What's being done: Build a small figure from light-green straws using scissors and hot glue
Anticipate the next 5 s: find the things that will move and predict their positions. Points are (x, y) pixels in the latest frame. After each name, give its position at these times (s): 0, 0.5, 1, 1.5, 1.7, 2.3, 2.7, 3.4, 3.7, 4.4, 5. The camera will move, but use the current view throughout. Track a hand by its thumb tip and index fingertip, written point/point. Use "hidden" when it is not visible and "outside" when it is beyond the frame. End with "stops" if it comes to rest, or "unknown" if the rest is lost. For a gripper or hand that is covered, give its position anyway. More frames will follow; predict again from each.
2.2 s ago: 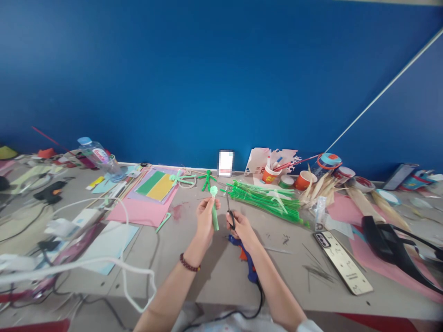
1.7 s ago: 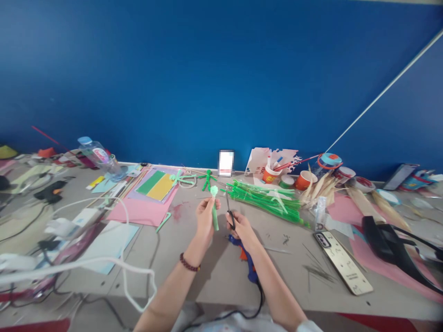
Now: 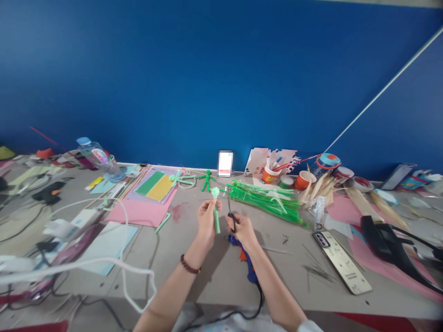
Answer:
black-handled scissors: (231, 214) (231, 214) (233, 213) (233, 213) (233, 213) (236, 211) (241, 210) (235, 216) stops
right hand: (225, 218)/(231, 227) (226, 215)/(230, 225) (228, 214)/(231, 223) (228, 213)/(232, 226) (228, 214)/(232, 226) (231, 212)/(234, 224) (242, 217)/(245, 220) (233, 204)/(233, 202) (227, 203)/(227, 200) (232, 201)/(231, 202) (243, 197)/(242, 196)

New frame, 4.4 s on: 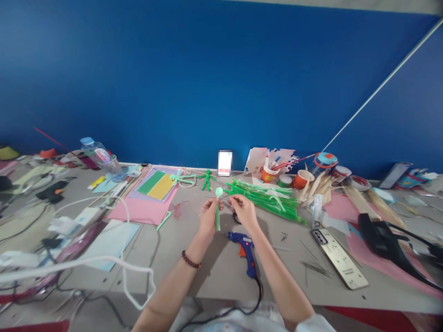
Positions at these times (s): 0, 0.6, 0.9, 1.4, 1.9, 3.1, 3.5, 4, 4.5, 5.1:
light-green straw figure: (218, 207) (217, 206) (218, 207) (220, 207) (221, 207) (209, 207) (220, 212) (225, 219) stops
blue hot glue gun: (246, 242) (246, 242) (246, 242) (246, 242) (246, 242) (254, 239) (260, 227) (253, 228) (253, 228) (255, 231)
left hand: (220, 198)/(219, 202) (218, 198)/(218, 202) (220, 199)/(219, 202) (223, 199)/(222, 200) (222, 199)/(221, 199) (210, 199)/(210, 200) (221, 206)/(220, 204) (228, 212)/(225, 210) stops
right hand: (231, 199)/(230, 200) (242, 195)/(241, 194) (232, 200)/(231, 200) (232, 201)/(230, 203) (234, 200)/(232, 200) (251, 247)/(248, 251) (251, 239)/(251, 241) (244, 237)/(244, 245) (243, 237)/(247, 247) (244, 239)/(249, 249)

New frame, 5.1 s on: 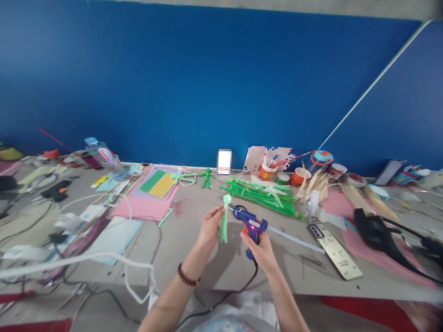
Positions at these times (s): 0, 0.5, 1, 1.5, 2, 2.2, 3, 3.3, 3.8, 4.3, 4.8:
left hand: (226, 209)/(225, 207) (227, 210)/(226, 208) (227, 211)/(226, 209) (227, 211)/(227, 209) (227, 211)/(226, 209) (226, 211)/(226, 209) (226, 211)/(221, 205) (227, 211)/(222, 205) (224, 209)/(219, 203) (228, 212)/(221, 205) (230, 217)/(221, 204)
right hand: (243, 232)/(248, 242) (244, 233)/(242, 234) (243, 232)/(243, 237) (243, 232)/(244, 239) (243, 234)/(243, 240) (243, 234)/(243, 239) (246, 232)/(245, 236) (244, 234)/(243, 237) (247, 233)/(247, 237) (246, 233)/(245, 236) (244, 233)/(243, 238)

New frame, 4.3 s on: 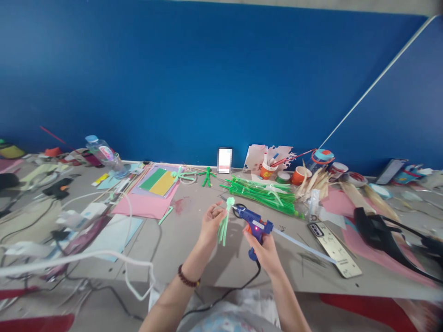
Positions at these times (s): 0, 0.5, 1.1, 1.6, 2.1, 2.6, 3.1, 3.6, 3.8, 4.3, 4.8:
left hand: (228, 210)/(221, 203) (230, 215)/(221, 202) (230, 223)/(228, 201) (221, 215)/(214, 198) (226, 220)/(221, 201) (221, 218)/(215, 200) (220, 217)/(217, 201) (226, 216)/(217, 199) (227, 215)/(217, 201) stops
right hand: (246, 231)/(245, 234) (244, 231)/(243, 236) (248, 230)/(249, 238) (250, 232)/(252, 241) (251, 234)/(248, 238) (253, 234)/(253, 240) (255, 234)/(251, 236) (249, 237)/(246, 239) (249, 237)/(246, 239) (246, 238)/(245, 241) (254, 231)/(246, 232)

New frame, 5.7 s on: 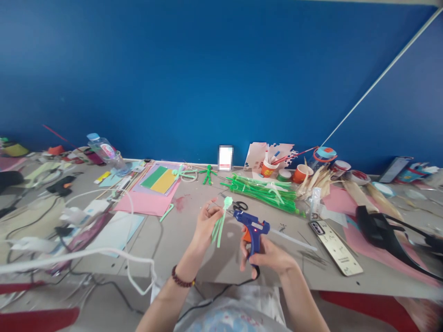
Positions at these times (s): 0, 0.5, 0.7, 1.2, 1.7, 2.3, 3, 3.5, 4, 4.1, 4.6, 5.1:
light-green straw figure: (222, 217) (223, 215) (222, 215) (221, 215) (221, 218) (212, 213) (217, 202) (224, 209) stops
blue hot glue gun: (255, 227) (253, 227) (254, 226) (256, 225) (255, 225) (263, 223) (245, 229) stops
left hand: (224, 210)/(216, 200) (224, 209)/(216, 199) (223, 209)/(217, 200) (222, 209)/(216, 198) (224, 211)/(218, 200) (215, 205)/(212, 196) (217, 196)/(211, 186) (225, 202)/(218, 192) (228, 208)/(220, 195) stops
right hand: (250, 261)/(241, 234) (248, 262)/(239, 230) (250, 259)/(240, 229) (254, 255)/(244, 229) (253, 256)/(246, 238) (260, 246)/(253, 230) (249, 247)/(247, 239) (242, 214)/(241, 214) (236, 206)/(234, 206) (236, 206)/(234, 207) (236, 208)/(233, 208) (236, 210)/(233, 211)

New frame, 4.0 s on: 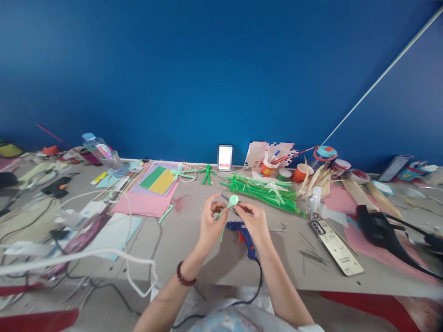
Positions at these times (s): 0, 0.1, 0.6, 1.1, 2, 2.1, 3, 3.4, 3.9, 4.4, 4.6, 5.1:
left hand: (228, 209)/(220, 196) (228, 209)/(220, 196) (224, 206)/(216, 196) (225, 207)/(217, 196) (227, 208)/(220, 198) (227, 209)/(220, 198) (221, 208)/(215, 198) (222, 208)/(217, 198) (225, 211)/(224, 206) stops

